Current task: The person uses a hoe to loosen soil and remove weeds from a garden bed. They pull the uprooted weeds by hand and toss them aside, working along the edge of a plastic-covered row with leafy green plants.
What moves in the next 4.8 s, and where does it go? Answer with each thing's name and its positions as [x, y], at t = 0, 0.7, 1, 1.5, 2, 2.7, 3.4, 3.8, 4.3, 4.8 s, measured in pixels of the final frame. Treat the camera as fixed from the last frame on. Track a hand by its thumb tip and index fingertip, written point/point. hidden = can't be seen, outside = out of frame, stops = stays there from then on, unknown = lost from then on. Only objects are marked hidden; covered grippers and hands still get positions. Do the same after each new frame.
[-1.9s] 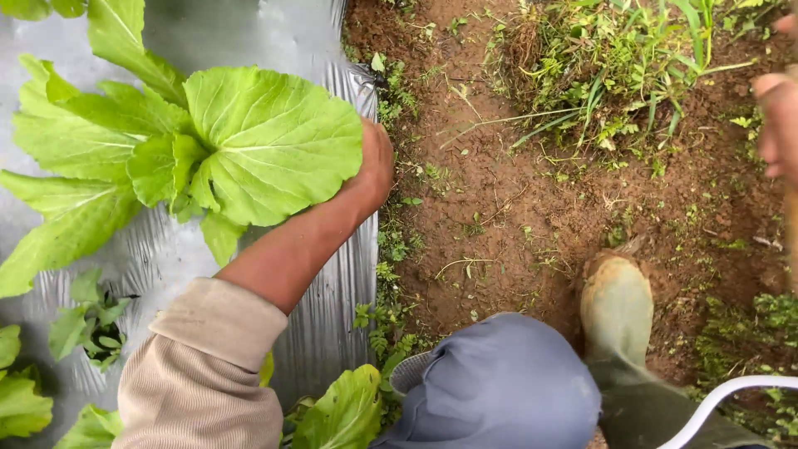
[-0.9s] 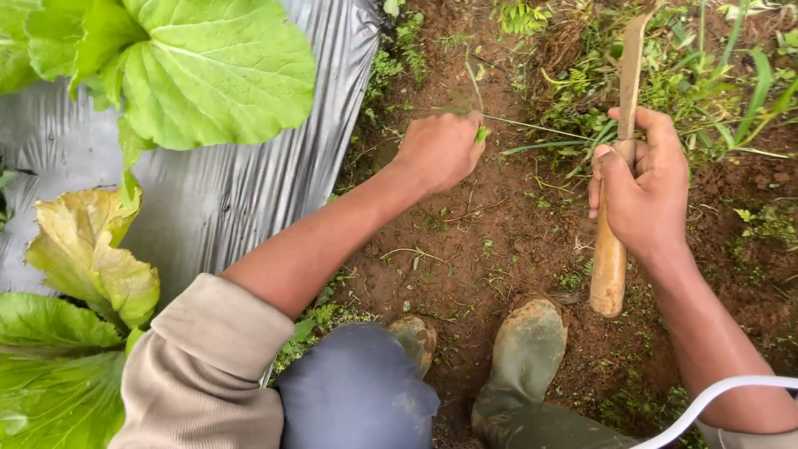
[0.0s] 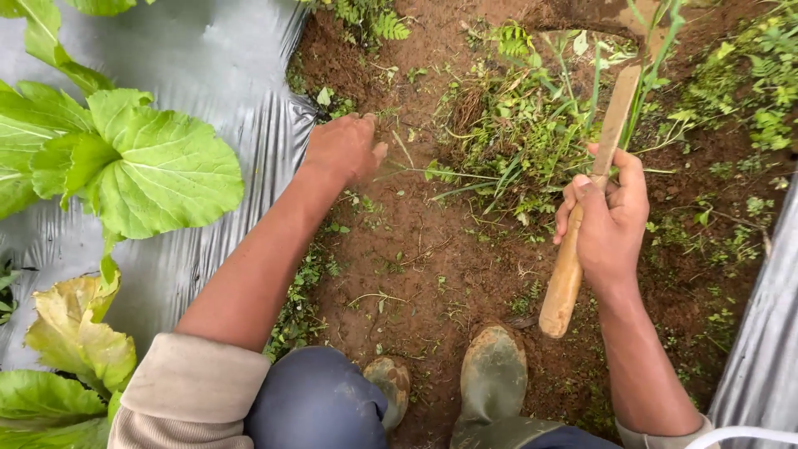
sickle-shaped hoe with wooden handle: [601, 168] [677, 53] [660, 47] [662, 103] [659, 114] [537, 49] [493, 42] [450, 93] [482, 59] [467, 49]
small fern-like weed sprig: [390, 26] [390, 26] [390, 26] [390, 26] hidden hidden [399, 11] [386, 34] [398, 35] [401, 37]
left hand: [387, 146]/[370, 119] [353, 62]/[329, 43] [351, 52]/[337, 25] [394, 65]/[354, 16] [386, 57]/[383, 33] [373, 41]/[368, 8] [374, 83]/[371, 95] [371, 81]/[370, 90] [377, 79]/[378, 90] [408, 94]/[407, 105]
right hand: [586, 177]/[592, 149] [659, 61]/[659, 32] [641, 60]/[642, 24] [636, 127]/[642, 95] [634, 141]/[635, 114] [523, 54]/[525, 34] [482, 49]/[481, 31] [446, 103]/[443, 98] [468, 79]/[465, 74] [454, 75]/[448, 70]

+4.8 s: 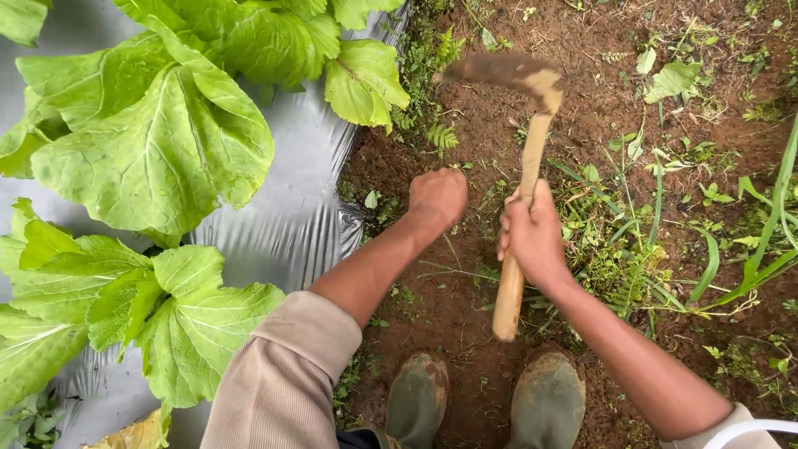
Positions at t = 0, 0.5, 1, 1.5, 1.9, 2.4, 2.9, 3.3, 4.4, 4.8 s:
sickle-shaped hoe with wooden handle: [529, 181] [568, 171] [535, 185] [516, 185] [522, 153] [502, 198] [593, 135] [578, 154] [600, 163] [594, 166]
left hand: [454, 196]/[451, 204] [443, 139]/[438, 104] [426, 141]/[414, 119] [418, 141]/[410, 143] [419, 150]/[413, 154] [432, 160]/[421, 158] [472, 141]/[461, 121] [431, 113]/[419, 80] [430, 125]/[406, 108] [407, 130]/[402, 134]
right hand: [513, 205]/[507, 198] [548, 193]/[548, 171] [524, 203]/[521, 193] [509, 202]/[506, 193] [508, 182]/[507, 172] [499, 205]/[493, 201] [571, 161]/[571, 151] [562, 177]/[560, 165] [581, 180]/[578, 168] [576, 187]/[573, 176]

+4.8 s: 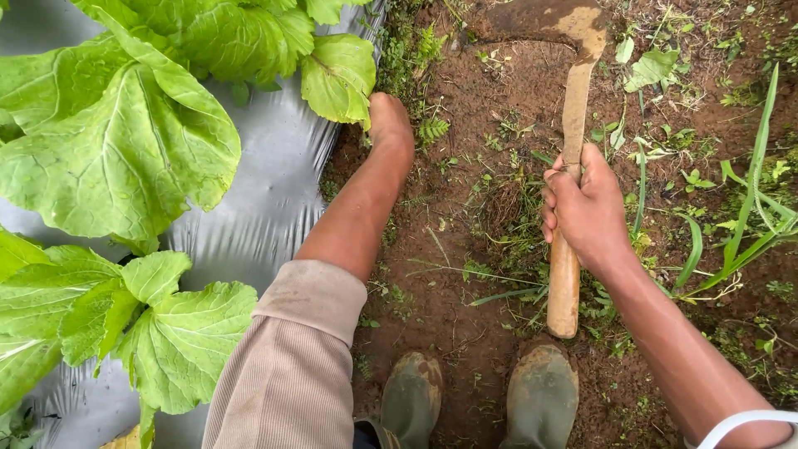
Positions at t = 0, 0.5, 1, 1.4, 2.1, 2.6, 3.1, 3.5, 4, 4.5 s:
sickle-shaped hoe with wooden handle: [572, 156] [570, 154] [659, 173] [661, 177] [745, 217] [721, 196] [640, 211] [744, 244] [711, 404] [624, 290]
pile of pulled weeds and grass: [561, 231] [561, 231] [561, 231] [561, 231] [561, 231] [561, 231] [561, 231] [581, 225] [587, 254] [582, 225]
wilted yellow leaf: hidden hidden hidden hidden hidden hidden hidden hidden [634, 251] [605, 237]
small fern-like weed sprig: [431, 130] [431, 130] [431, 130] [428, 142] [449, 164] [494, 222] hidden hidden hidden hidden
left hand: [388, 128]/[384, 132] [461, 185]/[456, 193] [503, 202]/[483, 176] [396, 143]/[410, 148] [441, 179]/[437, 147] [466, 208]/[477, 219] [478, 220]/[498, 160] [496, 207]/[512, 182] [540, 241]/[541, 186] [528, 220]/[530, 161]
right hand: [556, 178]/[552, 167] [556, 171]/[555, 162] [639, 195]/[636, 189] [646, 203]/[640, 194] [716, 226]/[719, 226] [701, 200]/[705, 203] [634, 213]/[638, 225] [725, 248]/[728, 256] [701, 424]/[688, 434] [622, 297]/[616, 293]

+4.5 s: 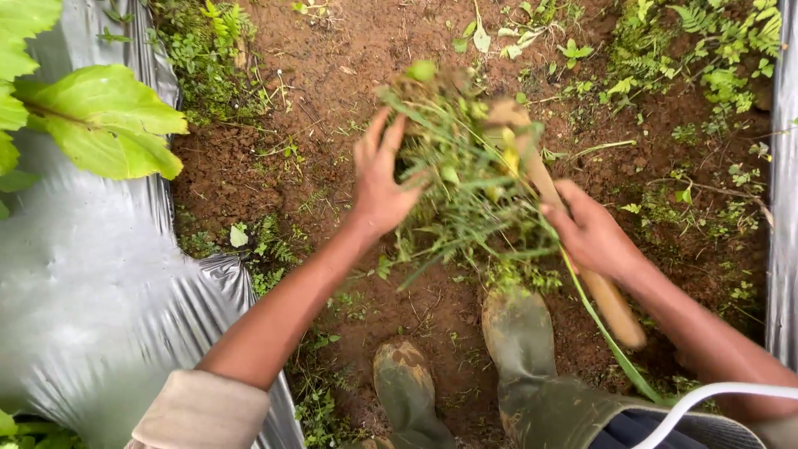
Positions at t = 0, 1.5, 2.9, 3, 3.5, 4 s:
sickle-shaped hoe with wooden handle: [549, 200] [570, 172] [596, 205] [604, 216] [565, 263] [577, 296]
pile of pulled weeds and grass: [468, 168] [380, 99] [375, 138] stops
wilted yellow leaf: [509, 156] [510, 138] stops
left hand: [427, 174]/[400, 110] [341, 129]/[316, 65] [423, 244]/[457, 211] [401, 225]/[438, 219] [431, 239]/[419, 272] [424, 258]/[434, 240]
right hand: [548, 209]/[543, 205] [566, 196]/[561, 178] [589, 221]/[588, 220] [596, 233]/[596, 231] [566, 276]/[567, 283] [579, 311]/[573, 304]

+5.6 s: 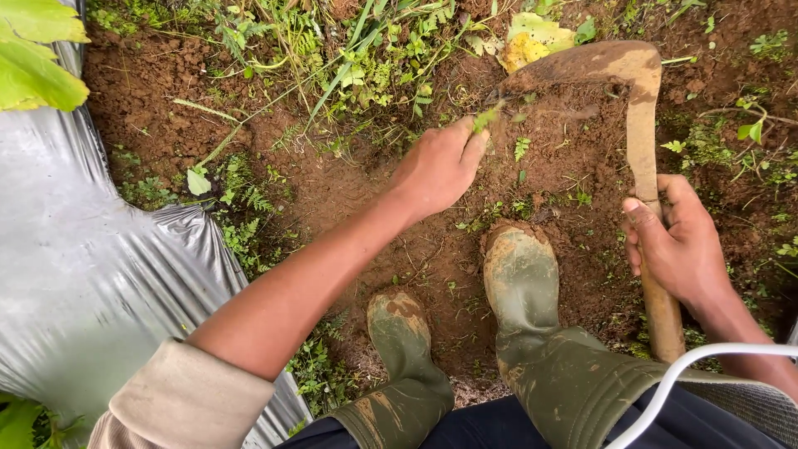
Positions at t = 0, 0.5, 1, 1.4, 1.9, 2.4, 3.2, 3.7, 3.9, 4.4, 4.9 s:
sickle-shaped hoe with wooden handle: [645, 187] [643, 183] [666, 168] [667, 168] [670, 161] [705, 202] [630, 160] [592, 116] [669, 128] [670, 161] [607, 186]
wilted yellow leaf: [534, 42] [534, 42] [534, 42] [534, 42] [534, 42] [534, 42] [534, 42] [534, 42] [534, 42] [534, 42] [524, 88]
left hand: [487, 138]/[480, 144] [445, 164]/[454, 160] [477, 142]/[454, 117] [454, 129]/[473, 124] [516, 154]/[516, 132] [458, 102]/[449, 95] [358, 185]/[421, 158] [415, 182]/[424, 163] [404, 157]/[470, 138] [458, 94]/[463, 97] [460, 98]/[463, 105]
right hand: [628, 202]/[636, 202] [628, 202]/[634, 201] [648, 188]/[654, 187] [648, 188]/[655, 188] [650, 182]/[657, 182] [681, 217]/[690, 215] [612, 180]/[612, 172] [586, 141]/[587, 138] [645, 158]/[651, 144] [647, 189]/[654, 172] [603, 201]/[597, 197]

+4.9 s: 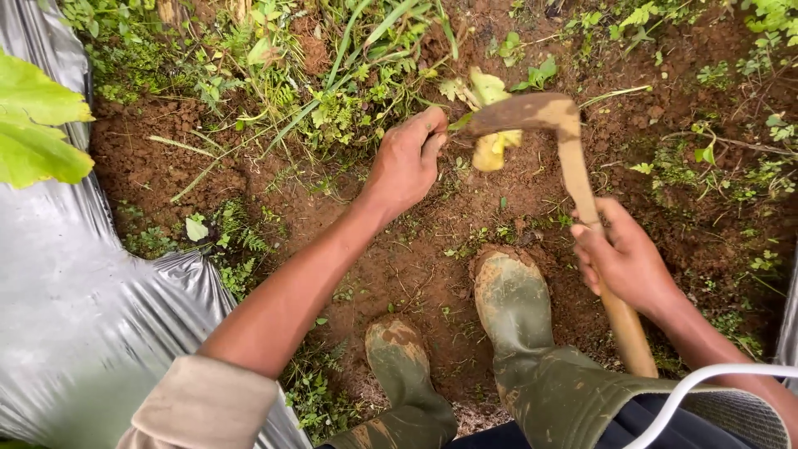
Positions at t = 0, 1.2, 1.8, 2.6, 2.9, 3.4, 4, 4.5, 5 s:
sickle-shaped hoe with wooden handle: [585, 210] [617, 144] outside [535, 63] outside [526, 85] [528, 104] [719, 18] outside
pile of pulled weeds and grass: [324, 87] [324, 87] [324, 87] [324, 87] outside outside stops
wilted yellow leaf: [494, 125] [508, 92] stops
left hand: [437, 135]/[440, 142] [402, 179]/[409, 152] [409, 52]/[403, 47] outside outside [477, 14]/[465, 5] [504, 7]/outside [584, 6]/outside outside
right hand: [582, 224]/[576, 220] [596, 169]/[602, 159] outside [534, 75]/[527, 54] [587, 21]/outside [526, 100]/[518, 80] [525, 121]/[513, 112] [685, 59]/[696, 24] [751, 73]/[777, 27]

